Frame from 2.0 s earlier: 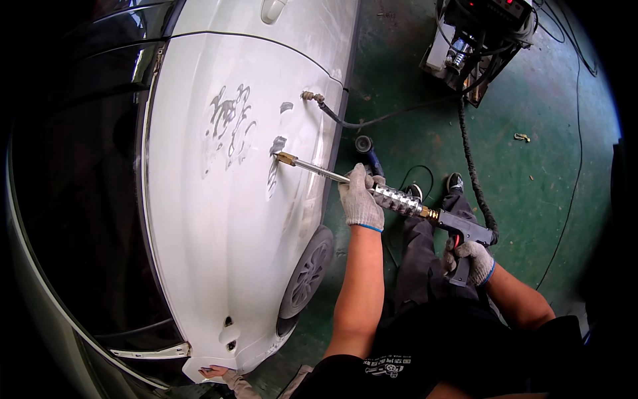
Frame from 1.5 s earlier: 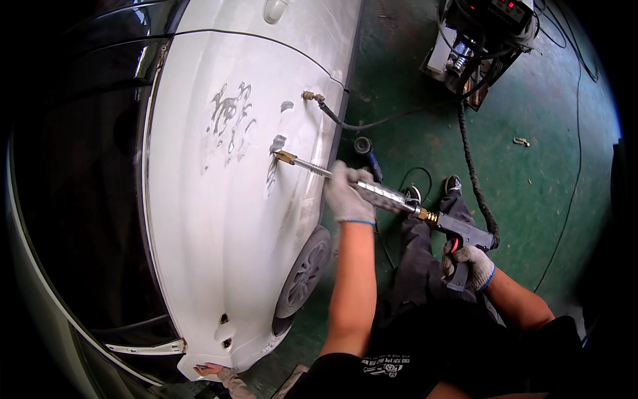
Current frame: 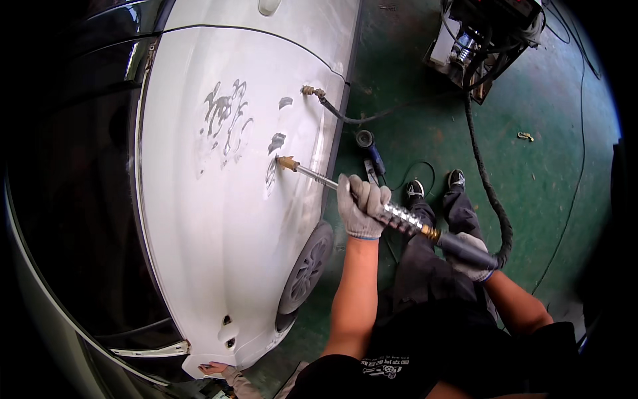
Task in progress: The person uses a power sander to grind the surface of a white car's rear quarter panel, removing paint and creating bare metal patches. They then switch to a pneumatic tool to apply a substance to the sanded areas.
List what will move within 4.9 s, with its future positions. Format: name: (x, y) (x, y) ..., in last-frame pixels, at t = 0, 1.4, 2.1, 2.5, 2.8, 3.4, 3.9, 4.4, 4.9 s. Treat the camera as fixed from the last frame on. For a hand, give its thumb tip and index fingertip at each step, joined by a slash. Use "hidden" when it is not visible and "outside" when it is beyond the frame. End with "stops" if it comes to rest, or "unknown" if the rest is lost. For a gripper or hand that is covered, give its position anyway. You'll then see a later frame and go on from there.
left hand: (341, 173)/(356, 191) (343, 175)/(357, 196) (354, 175)/(362, 183) (354, 176)/(362, 184) (354, 176)/(362, 184) (345, 179)/(356, 199) (358, 182)/(363, 191) (355, 181)/(361, 190) (348, 179)/(356, 189)

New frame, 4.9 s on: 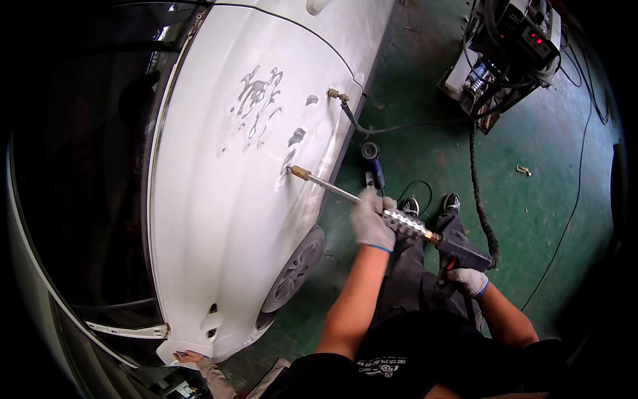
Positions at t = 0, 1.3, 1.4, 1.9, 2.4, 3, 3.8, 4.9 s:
slide hammer dent puller gun: (403, 223) (398, 228) (398, 228) (396, 238) (406, 212) (405, 215) (424, 203) (442, 206)
left hand: (359, 183)/(365, 194) (362, 194)/(366, 203) (361, 194)/(366, 203) (349, 198)/(361, 215) (370, 175)/(376, 184) (362, 174)/(370, 183) (357, 199)/(336, 170) (276, 188)/(280, 144)
right hand: (447, 277)/(443, 264) (446, 277)/(442, 268) (445, 278)/(442, 268) (439, 277)/(440, 268) (451, 268)/(447, 256) (450, 270)/(446, 259) (447, 258)/(444, 262) (420, 244)/(417, 245)

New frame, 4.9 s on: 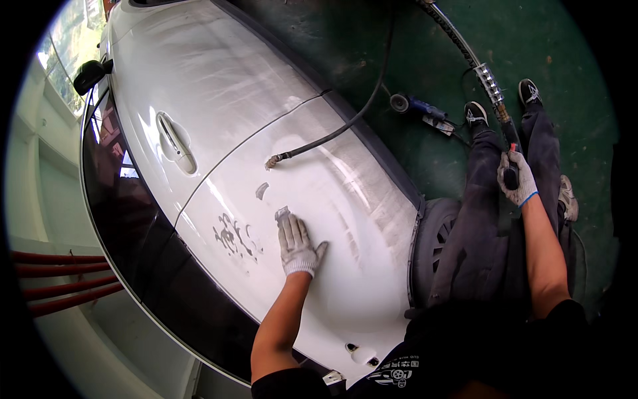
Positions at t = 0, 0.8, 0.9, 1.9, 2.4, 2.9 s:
slide hammer dent puller gun: (488, 84) (486, 84) (486, 81) outside outside outside
left hand: (325, 242)/(296, 217) (302, 213)/(269, 190) (309, 226)/(278, 204) (304, 258)/(274, 251) (275, 280)/(240, 286) unknown
right hand: (509, 151)/(507, 156) (511, 150)/(509, 155) (510, 149)/(510, 154) (562, 36)/(563, 41) (466, 115)/(471, 107) (429, 120)/(439, 112)

